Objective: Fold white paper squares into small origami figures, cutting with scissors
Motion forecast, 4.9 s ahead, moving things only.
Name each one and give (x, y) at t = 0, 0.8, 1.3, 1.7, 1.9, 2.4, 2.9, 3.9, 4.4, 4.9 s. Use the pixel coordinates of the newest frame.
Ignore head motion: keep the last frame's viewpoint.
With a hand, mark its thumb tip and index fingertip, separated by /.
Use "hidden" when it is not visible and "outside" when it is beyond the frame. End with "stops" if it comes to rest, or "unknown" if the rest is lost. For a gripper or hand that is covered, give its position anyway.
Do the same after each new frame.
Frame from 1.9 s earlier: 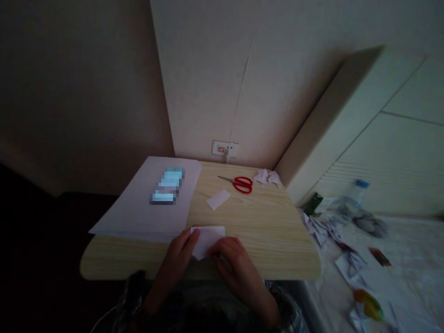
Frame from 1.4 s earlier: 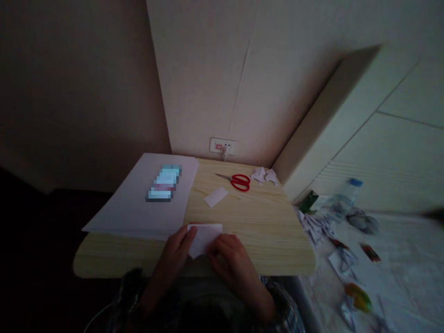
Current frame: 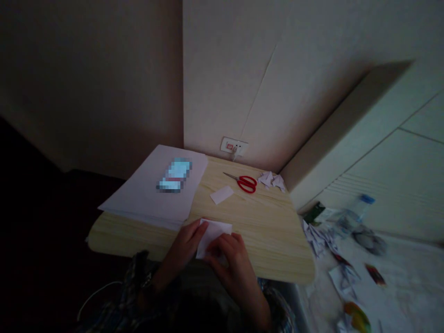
folded white paper square: (212, 238) (208, 237) (213, 234) (214, 234) (213, 241) (212, 249) (216, 254) (211, 257) (212, 255) (222, 255)
left hand: (208, 221)/(206, 235) (206, 222)/(204, 235) (208, 220)/(207, 233) (205, 219)/(210, 228) (209, 226)/(214, 236) (209, 230)/(222, 233) (215, 234)/(220, 237) (213, 234)/(218, 239) (213, 235)/(219, 239) (219, 240)/(218, 247)
right hand: (204, 256)/(207, 255) (194, 257)/(203, 254) (208, 246)/(206, 252) (228, 239)/(225, 241) (228, 237)/(228, 241) (228, 234)/(227, 239) (227, 235)/(226, 240) (223, 237)/(223, 241) (222, 236)/(220, 243) (226, 236)/(224, 241)

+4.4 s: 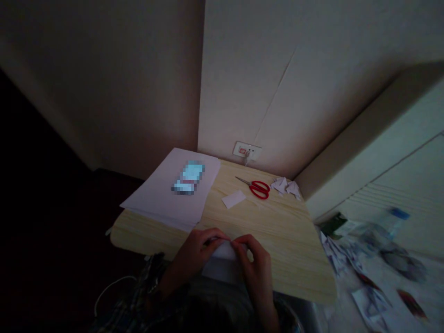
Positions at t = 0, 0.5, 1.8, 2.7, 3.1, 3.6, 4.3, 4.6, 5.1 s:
folded white paper square: (224, 260) (235, 261) (229, 261) (243, 245) (261, 227) (271, 194) (268, 197) (262, 199) (265, 188)
left hand: (227, 239)/(231, 244) (232, 245)/(231, 252) (226, 246)/(229, 248) (237, 232)/(236, 239) (246, 216)/(242, 224) (263, 184)/(260, 194) (256, 185)/(258, 200) (250, 186)/(251, 202) (246, 183)/(255, 187)
right hand: (235, 241)/(233, 248) (239, 241)/(237, 247) (238, 239)/(239, 248) (250, 221)/(246, 230) (285, 199)/(282, 193) (281, 193)/(278, 198) (272, 193)/(275, 209) (266, 193)/(274, 216) (269, 192)/(268, 214)

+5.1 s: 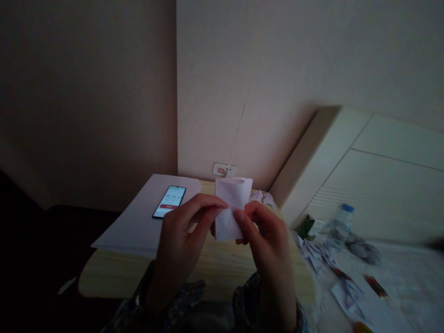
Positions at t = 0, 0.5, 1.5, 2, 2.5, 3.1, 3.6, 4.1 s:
folded white paper square: (231, 208) (234, 204) (245, 228) (244, 235) (238, 240) (234, 246) (235, 226) (225, 201)
left hand: (216, 206)/(223, 208) (219, 220)/(232, 208) (227, 237)/(245, 228) (232, 236)/(234, 207) (229, 233)/(232, 238) (227, 230)/(229, 231) (216, 222)/(218, 233) (206, 207)/(204, 221)
right hand: (234, 210)/(236, 229) (237, 214)/(237, 227) (254, 214)/(253, 217) (255, 213)/(257, 226) (255, 216)/(251, 234) (240, 221)/(247, 240) (236, 224)/(245, 242) (235, 220)/(237, 238)

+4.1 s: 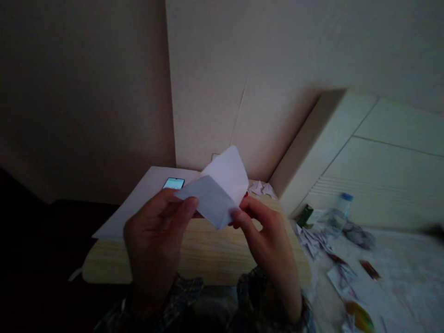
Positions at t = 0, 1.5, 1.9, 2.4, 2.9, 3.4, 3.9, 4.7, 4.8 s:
folded white paper square: (219, 188) (224, 214) (221, 207) (225, 214) (255, 201) (212, 183) (223, 204) (230, 226) (233, 231)
left hand: (197, 194)/(195, 207) (218, 211)/(213, 219) (214, 203)/(210, 196) (222, 209)/(221, 211) (193, 194)/(197, 198) (215, 199)/(219, 194) (217, 210)/(217, 210) (199, 212)/(211, 220) (197, 214)/(209, 230)
right hand: (229, 207)/(231, 225) (233, 213)/(237, 219) (243, 210)/(242, 201) (233, 214)/(231, 215) (258, 204)/(257, 201) (226, 215)/(229, 194) (245, 206)/(246, 210) (260, 213)/(257, 216) (263, 216)/(261, 223)

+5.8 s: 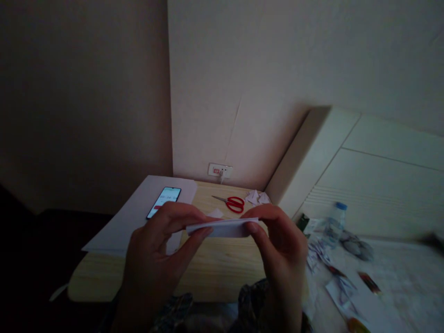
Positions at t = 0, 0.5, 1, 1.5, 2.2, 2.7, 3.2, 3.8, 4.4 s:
folded white paper square: (223, 228) (225, 237) (223, 241) (218, 247) (215, 247) (214, 249) (211, 247) (246, 233) (221, 234)
left hand: (206, 224)/(203, 220) (214, 226)/(221, 230) (214, 229)/(221, 232) (215, 231)/(220, 240) (213, 234)/(218, 242) (213, 238)/(218, 246) (213, 235)/(219, 241) (172, 205)/(177, 210) (208, 228)/(214, 231)
right hand: (246, 221)/(246, 223) (247, 223)/(245, 234) (246, 223)/(244, 233) (235, 227)/(231, 237) (236, 228)/(229, 237) (240, 232)/(238, 238) (226, 231)/(229, 242) (272, 223)/(272, 232) (228, 225)/(229, 231)

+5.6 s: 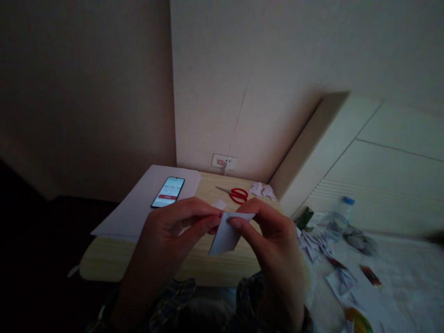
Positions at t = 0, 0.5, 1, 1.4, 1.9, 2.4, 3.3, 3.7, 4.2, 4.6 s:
folded white paper square: (228, 232) (226, 233) (225, 232) (222, 235) (221, 232) (225, 232) (222, 218) (217, 222) (227, 227) (222, 220)
left hand: (216, 216)/(224, 222) (216, 215)/(223, 227) (220, 217)/(224, 220) (215, 213)/(219, 221) (212, 210)/(216, 220) (215, 215)/(215, 229) (206, 205)/(205, 223) (212, 212)/(216, 213) (215, 218)/(220, 225) (204, 215)/(209, 226)
right hand: (228, 217)/(234, 229) (227, 219)/(234, 228) (226, 218)/(235, 230) (232, 215)/(234, 222) (230, 215)/(234, 216) (243, 208)/(245, 223) (230, 211)/(232, 224) (226, 215)/(225, 230) (228, 222)/(226, 230) (257, 212)/(258, 217)

